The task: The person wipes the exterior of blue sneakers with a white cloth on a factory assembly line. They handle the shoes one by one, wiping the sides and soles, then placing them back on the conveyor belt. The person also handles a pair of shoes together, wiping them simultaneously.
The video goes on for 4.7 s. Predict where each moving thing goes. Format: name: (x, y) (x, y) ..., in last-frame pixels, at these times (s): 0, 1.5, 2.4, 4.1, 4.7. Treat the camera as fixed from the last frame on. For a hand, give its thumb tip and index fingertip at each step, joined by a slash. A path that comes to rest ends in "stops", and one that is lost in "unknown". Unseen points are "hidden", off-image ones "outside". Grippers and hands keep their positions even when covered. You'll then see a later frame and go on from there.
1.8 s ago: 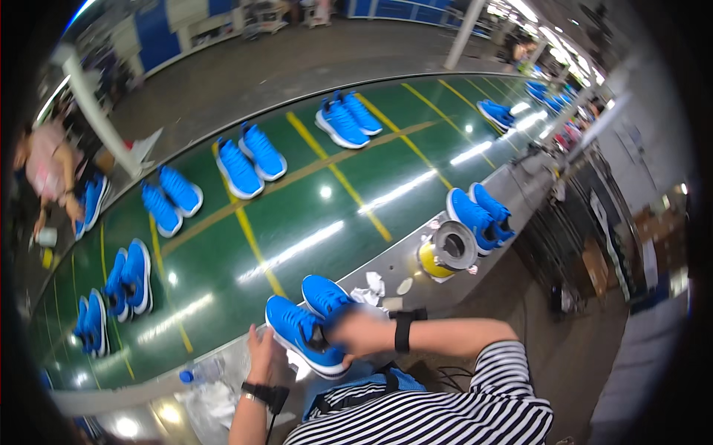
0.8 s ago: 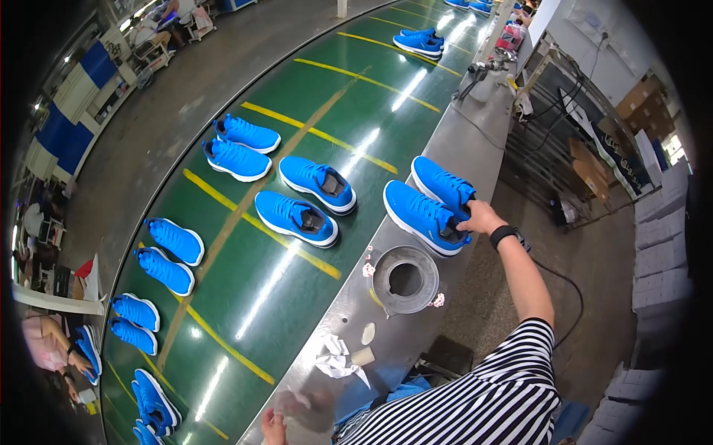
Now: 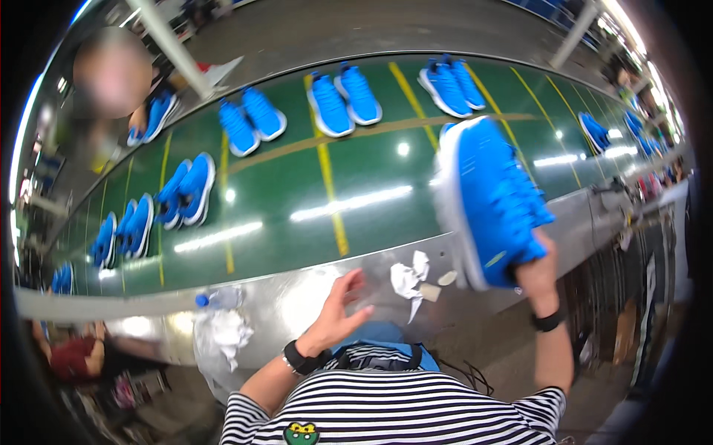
blue sneaker: (485, 206) (293, 308) (269, 307) (253, 288) (252, 303)
blue sneaker: (529, 200) (344, 292) (317, 301) (305, 273) (301, 290)
left hand: (368, 312)/(355, 271) (284, 322)/(287, 312) (264, 335)/(247, 306) (230, 288)/(246, 284) (241, 306)/(265, 308)
right hand: (518, 245)/(517, 241) (360, 315)/(356, 300) (338, 321)/(342, 289) (329, 271)/(327, 267) (314, 297)/(300, 306)

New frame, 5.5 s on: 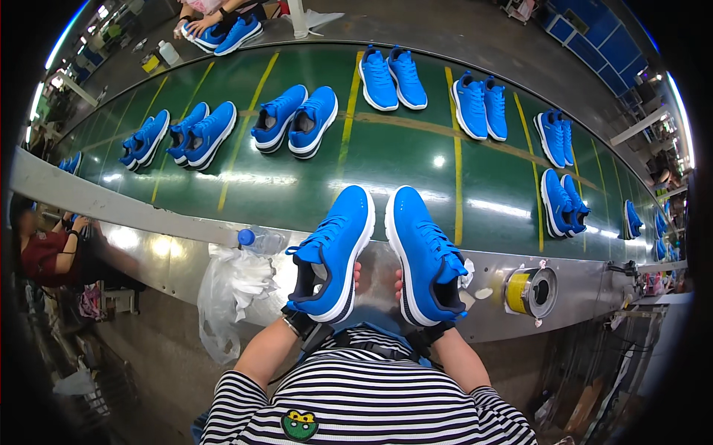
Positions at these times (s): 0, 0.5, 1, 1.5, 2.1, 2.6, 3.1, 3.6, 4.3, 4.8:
blue sneaker: (333, 254) (338, 238) (336, 225) (336, 274) (324, 279) (308, 266) (311, 268) (307, 269) (299, 271) (295, 273)
blue sneaker: (423, 256) (401, 236) (394, 224) (387, 276) (380, 278) (362, 270) (364, 272) (363, 273) (358, 275) (353, 268)
left hand: (314, 249)/(352, 257) (324, 233)/(349, 232) (318, 223)/(339, 222) (312, 261)/(329, 254) (299, 282)/(323, 251) (284, 248)/(303, 245) (286, 249)/(305, 251) (284, 242)/(308, 249) (285, 238)/(309, 251) (284, 256)/(291, 256)
right hand: (426, 265)/(406, 265) (423, 234)/(397, 228) (411, 226)/(391, 220) (396, 281)/(395, 258) (388, 272)/(390, 254) (385, 278)/(383, 250) (392, 258)/(373, 250) (393, 250)/(367, 249) (384, 245)/(356, 250) (364, 265)/(370, 256)

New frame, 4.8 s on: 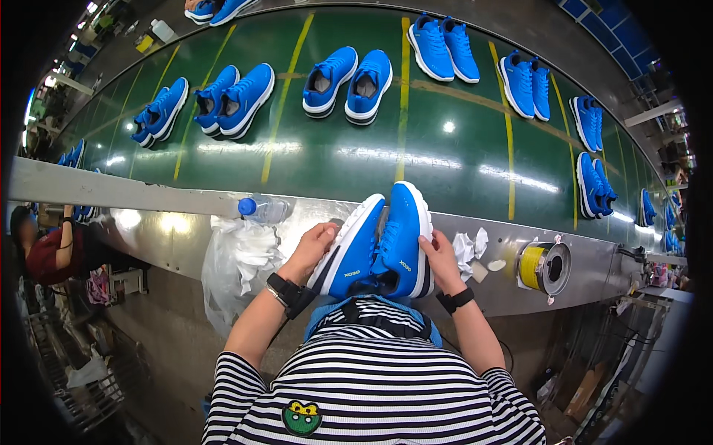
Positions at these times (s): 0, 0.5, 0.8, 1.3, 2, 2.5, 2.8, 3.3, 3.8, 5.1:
blue sneaker: (349, 247) (345, 247) (345, 247) (340, 217) (389, 180) (467, 147) stops
blue sneaker: (405, 240) (402, 243) (399, 242) (418, 224) (455, 199) (490, 166) (500, 161) stops
blue sneaker: (330, 81) (330, 81) (330, 81) (330, 81) (330, 81) (330, 81) (350, 65) (356, 75) (301, 179) (292, 233)
blue sneaker: (369, 87) (369, 87) (369, 87) (369, 87) (369, 87) (369, 87) (369, 87) (393, 83) (345, 195) (361, 236)
left hand: (334, 229)/(339, 228) (326, 234)/(333, 235) (335, 250)/(329, 234) (317, 203)/(329, 207) (371, 174)/(391, 177) (427, 161)/(425, 135) (345, 110)/(359, 82) (374, 128)/(382, 99) (324, 250)/(325, 230) (287, 261)/(294, 251)
right hand: (421, 238)/(423, 228) (444, 247)/(427, 246) (432, 247)/(414, 244) (443, 220)/(423, 218) (473, 202)/(453, 191) (500, 190)/(504, 190) (514, 185)/(518, 176) unknown

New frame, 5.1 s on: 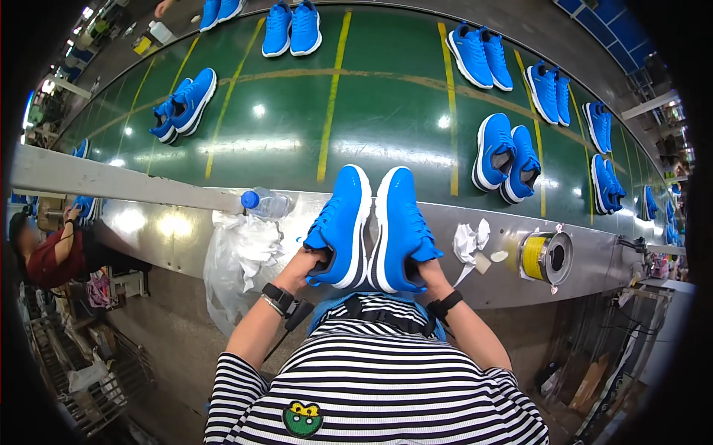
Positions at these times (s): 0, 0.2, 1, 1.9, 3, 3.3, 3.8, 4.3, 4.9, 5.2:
blue sneaker: (340, 228) (346, 230) (340, 231) (338, 227) (318, 227) (318, 222) (315, 218) (302, 197) (305, 183) (308, 177)
blue sneaker: (402, 230) (407, 231) (410, 236) (390, 223) (379, 230) (379, 226) (378, 222) (385, 204) (358, 188) (350, 175)
left hand: (327, 256)/(333, 246) (332, 261)/(338, 252) (322, 253)/(327, 241) (317, 233)/(308, 213) (290, 220)/(302, 225) (291, 215)/(300, 214) (287, 211)/(299, 209) (275, 189)/(295, 197) (280, 183)/(307, 181) (285, 181)/(310, 179)
right hand: (407, 254)/(407, 240) (414, 257)/(413, 241) (413, 262)/(413, 244) (403, 237)/(417, 215) (404, 232)/(396, 223) (404, 229)/(399, 218) (403, 226)/(398, 217) (416, 206)/(402, 203) (392, 183)/(371, 179) (377, 178)/(357, 173)

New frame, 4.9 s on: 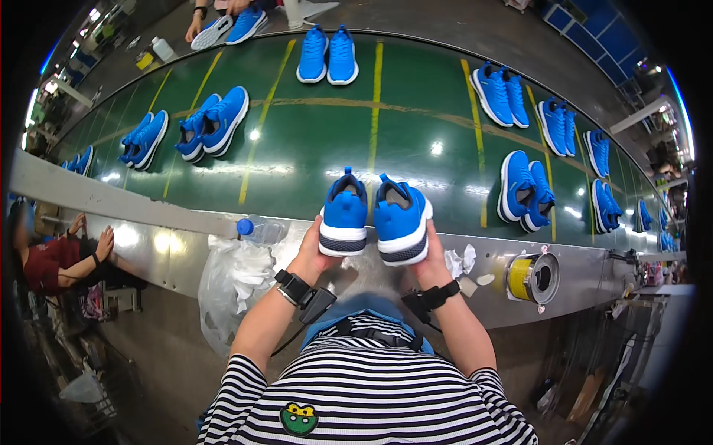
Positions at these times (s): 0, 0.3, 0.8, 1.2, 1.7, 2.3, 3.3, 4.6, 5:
blue sneaker: (344, 215) (348, 209) (344, 242) (331, 250) (332, 225) (397, 153) stops
blue sneaker: (401, 221) (397, 210) (395, 246) (382, 258) (383, 235) (426, 155) stops
blue sneaker: (197, 128) (197, 128) (197, 128) (197, 128) (197, 128) (197, 128) (259, 179) (298, 260) (292, 271)
blue sneaker: (225, 121) (225, 121) (225, 121) (225, 121) (225, 121) (225, 121) (324, 173) (364, 260) (341, 257)
left hand: (318, 214)/(345, 212) (324, 212)/(349, 211) (319, 235)/(335, 226) (297, 218)/(328, 218) (303, 191)/(334, 195) (296, 136)/(290, 124) (304, 219)/(300, 201) (297, 278)/(303, 267) (288, 293)/(293, 284)
right hand: (430, 217)/(408, 212) (418, 213)/(398, 207) (413, 253)/(405, 235) (417, 241)/(395, 233) (418, 223)/(398, 219) (433, 172)/(450, 165) (341, 227)/(361, 206) (377, 281)/(373, 273) (378, 286)/(382, 269)

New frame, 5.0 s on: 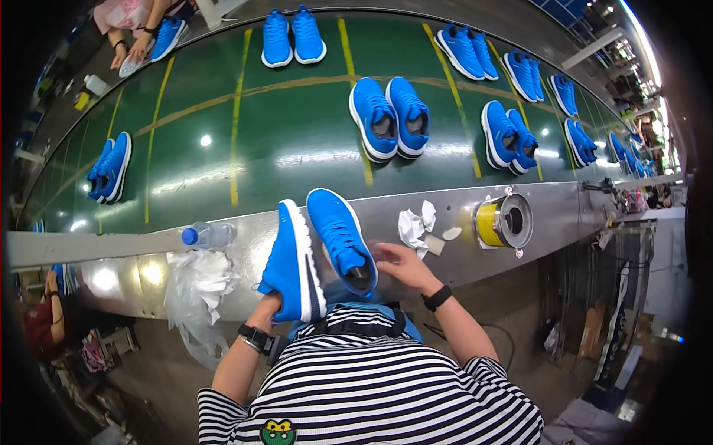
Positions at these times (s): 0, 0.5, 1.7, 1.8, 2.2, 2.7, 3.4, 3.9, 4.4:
blue sneaker: (292, 264) (276, 264) (274, 264) (273, 267) (257, 287) (239, 293) (244, 288) (250, 288) hidden
small white cloth: (428, 215) (429, 216) (522, 217) (515, 224) (278, 265) (255, 266) (251, 264) (247, 240) (258, 275)
left hand: (291, 289)/(293, 279) (258, 304)/(254, 282) (262, 263)/(259, 256) (267, 261)/(265, 257) (268, 280)/(270, 262) (262, 290)/(267, 270) (262, 290)/(266, 271) (262, 294)/(265, 277) unknown
right hand: (383, 260)/(383, 241) (428, 223)/(428, 215) (522, 222)/(521, 218) (524, 227)/(523, 220) (313, 258)/(306, 248) (282, 261)/(278, 255) (276, 264)/(275, 261) (266, 247)/(266, 245) (275, 279)/(274, 276)

